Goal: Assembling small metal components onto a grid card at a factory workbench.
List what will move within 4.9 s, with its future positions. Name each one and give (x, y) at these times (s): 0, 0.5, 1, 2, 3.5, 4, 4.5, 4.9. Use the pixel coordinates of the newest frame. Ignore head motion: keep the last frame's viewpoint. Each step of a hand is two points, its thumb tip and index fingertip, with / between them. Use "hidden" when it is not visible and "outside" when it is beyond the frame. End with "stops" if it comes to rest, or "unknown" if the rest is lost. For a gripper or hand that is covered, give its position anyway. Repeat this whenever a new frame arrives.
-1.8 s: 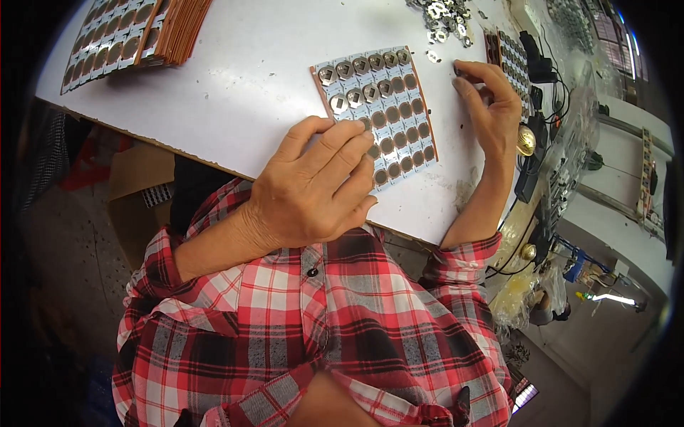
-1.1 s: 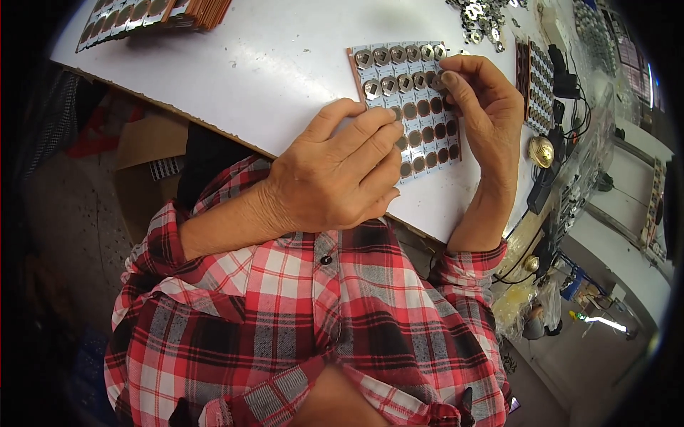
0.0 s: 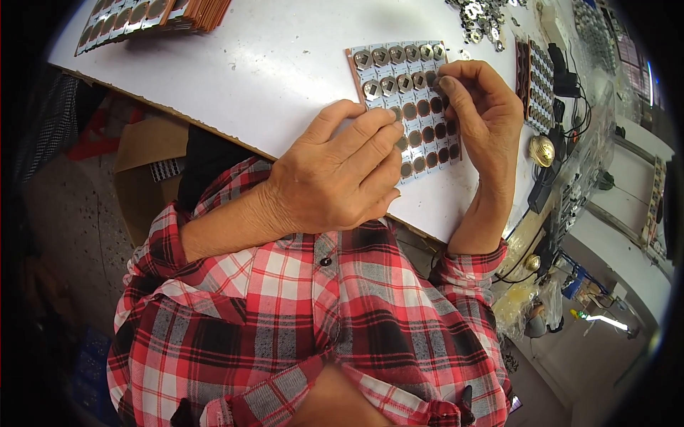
small silver metal clip: hidden hidden hidden (463, 57) (486, 79) (475, 78) (447, 78) (445, 77)
right hand: (444, 78)/(442, 69) (439, 77)/(439, 67) (452, 74)/(450, 61) (474, 64)/(471, 55) (486, 75)/(484, 62) (475, 74)/(477, 66) (457, 76)/(454, 57) (451, 74)/(459, 51)

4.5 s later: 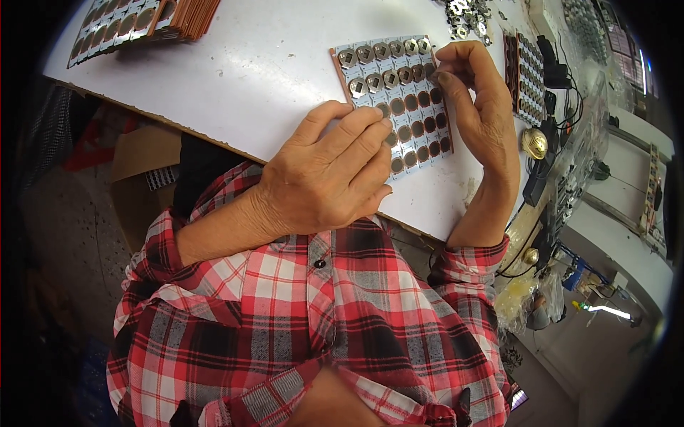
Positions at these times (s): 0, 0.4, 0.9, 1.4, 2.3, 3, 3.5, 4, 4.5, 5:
small silver metal clip: (434, 75) (431, 74) (431, 72) (427, 63) stops
small silver metal clip: hidden hidden hidden (463, 54) (436, 77) (368, 112) (362, 121) (360, 115) (363, 114) (362, 108)
right hand: (445, 73)/(441, 54) (439, 71)/(445, 48) (437, 77)/(437, 54) (459, 59)/(467, 51) (445, 73)/(426, 66) (386, 107)/(386, 103) (379, 116)/(383, 118) (375, 114)/(377, 94) (380, 115)/(384, 90) (446, 85)/(449, 65)

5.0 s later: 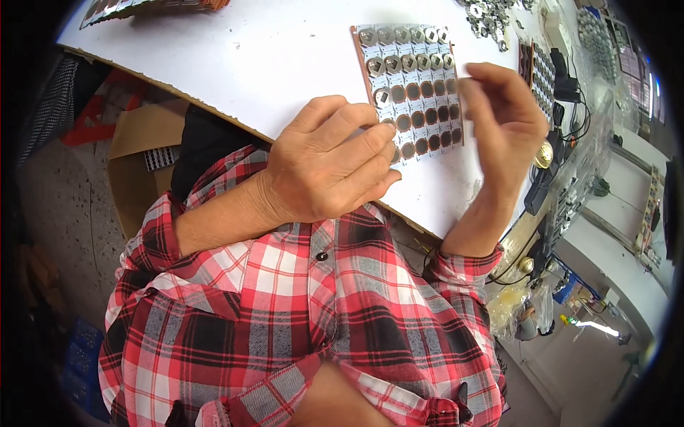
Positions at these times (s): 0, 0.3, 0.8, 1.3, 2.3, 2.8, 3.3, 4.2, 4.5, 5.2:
small silver metal clip: (477, 84) (477, 82) (426, 91) (407, 92) (393, 94) (398, 88) hidden hidden (395, 91) (395, 91)
small silver metal clip: hidden hidden hidden hidden hidden hidden hidden (459, 96) (456, 101) (425, 90)
left hand: (383, 169)/(387, 147) (384, 168)/(388, 144) (381, 172)/(383, 147) (382, 171)/(387, 147) (381, 165)/(379, 151) (385, 160)/(382, 148) (387, 163)/(399, 110) (374, 156)/(391, 105) (372, 156)/(391, 105) (384, 166)/(394, 117)
right hand: (463, 84)/(467, 65) (474, 85)/(476, 78) (435, 85)/(437, 76) (422, 92)/(418, 79) (404, 101)/(399, 81) (402, 96)/(406, 84) (483, 51)/(489, 22) (483, 92)/(480, 81) (466, 101)/(466, 93) (430, 90)/(429, 78)

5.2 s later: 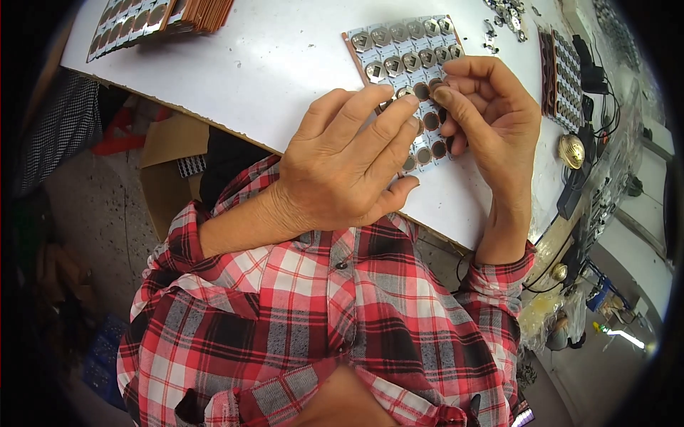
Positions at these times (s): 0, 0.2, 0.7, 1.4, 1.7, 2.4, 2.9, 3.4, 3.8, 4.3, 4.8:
small silver metal clip: (438, 91) (423, 93) stops
small silver metal clip: hidden (497, 62) (497, 62) (497, 62) (497, 62) (498, 64) (451, 98) (437, 85) (443, 93) (448, 90) (440, 91)
right hand: (443, 90)/(441, 77) (428, 96)/(430, 83) (431, 98)/(431, 85) (432, 98)/(430, 77) (430, 100)/(427, 81) (504, 76)/(506, 65) (463, 94)/(463, 104) (456, 85)/(457, 96) (462, 87)/(463, 90) (460, 86)/(454, 80) (450, 92)/(452, 82)

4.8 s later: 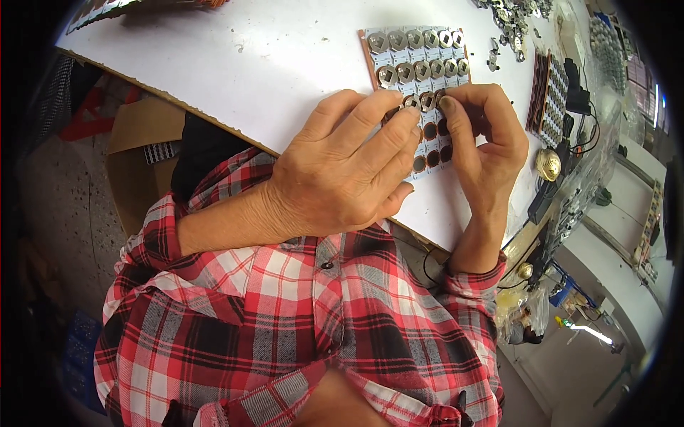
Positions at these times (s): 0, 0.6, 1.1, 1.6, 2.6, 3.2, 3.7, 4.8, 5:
small silver metal clip: hidden hidden hidden (494, 67) (504, 77) (503, 97) (493, 115) (487, 104) (463, 97)
small silver metal clip: hidden hidden hidden hidden (500, 83) (494, 105) (484, 110) hidden hidden
left hand: (390, 181)/(409, 136) (396, 180)/(407, 133) (388, 181)/(406, 136) (390, 183)/(409, 138) (392, 181)/(408, 134) (428, 168)/(440, 112) (480, 120)/(473, 119) (451, 97)/(466, 85) (405, 138)/(449, 98)
right hand: (448, 101)/(451, 92) (440, 109)/(449, 99) (435, 114)/(443, 103) (440, 117)/(446, 100) (505, 68)/(500, 72) (514, 98)/(506, 79) (495, 115)/(484, 93) (490, 101)/(487, 84) (469, 98)/(468, 82)

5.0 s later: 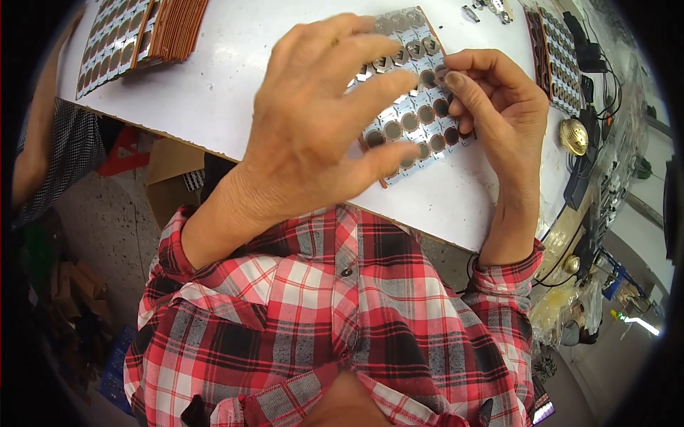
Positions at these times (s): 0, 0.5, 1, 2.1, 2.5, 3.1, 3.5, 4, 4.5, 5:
pale blue grid card with round pads: (397, 92) (397, 92) (397, 92) (397, 92) (397, 92) (397, 92) (397, 92) (397, 92) (384, 73) (379, 51)
small silver metal clip: (415, 50) (415, 50) (415, 50) (415, 50) (415, 50) (415, 50) (415, 50) (415, 50) (404, 34) (384, 12)
small silver metal clip: (430, 46) (430, 46) (430, 46) (430, 46) (430, 46) (430, 46) (430, 46) (430, 46) (419, 28) (399, 6)
small silver metal clip: (430, 46) (430, 46) (430, 46) (430, 46) (430, 46) (430, 46) (430, 46) (430, 46) (413, 26) (401, 0)
small silver metal clip: (411, 86) (411, 86) (411, 86) (411, 86) (411, 86) (411, 86) (411, 86) (411, 86) (402, 67) (391, 36)
small silver metal clip: (442, 77) (432, 83) (425, 87) (430, 82) (430, 82) (430, 82) (430, 82) (430, 82) (420, 60) (413, 30)
small silver metal clip: hidden (497, 56) (497, 56) (477, 74) (450, 80) (445, 78) (446, 76) (444, 78) (427, 52) (412, 22)
left hand: (388, 134)/(413, 80) (383, 169)/(409, 98) (382, 174)/(405, 97) (384, 172)/(405, 97) (387, 171)/(409, 91) (386, 169)/(405, 81) (387, 168)/(407, 78) (388, 169)/(404, 79) (394, 151)/(394, 64) (371, 80)/(373, 16)
right hand: (452, 77)/(448, 60) (443, 82)/(438, 71) (436, 90)/(429, 80) (487, 81)/(486, 74) (463, 82)/(454, 74) (448, 80)/(452, 64) (455, 79)/(457, 65) (455, 85)/(456, 74) (464, 54)/(462, 43) (484, 19)/(480, 14)

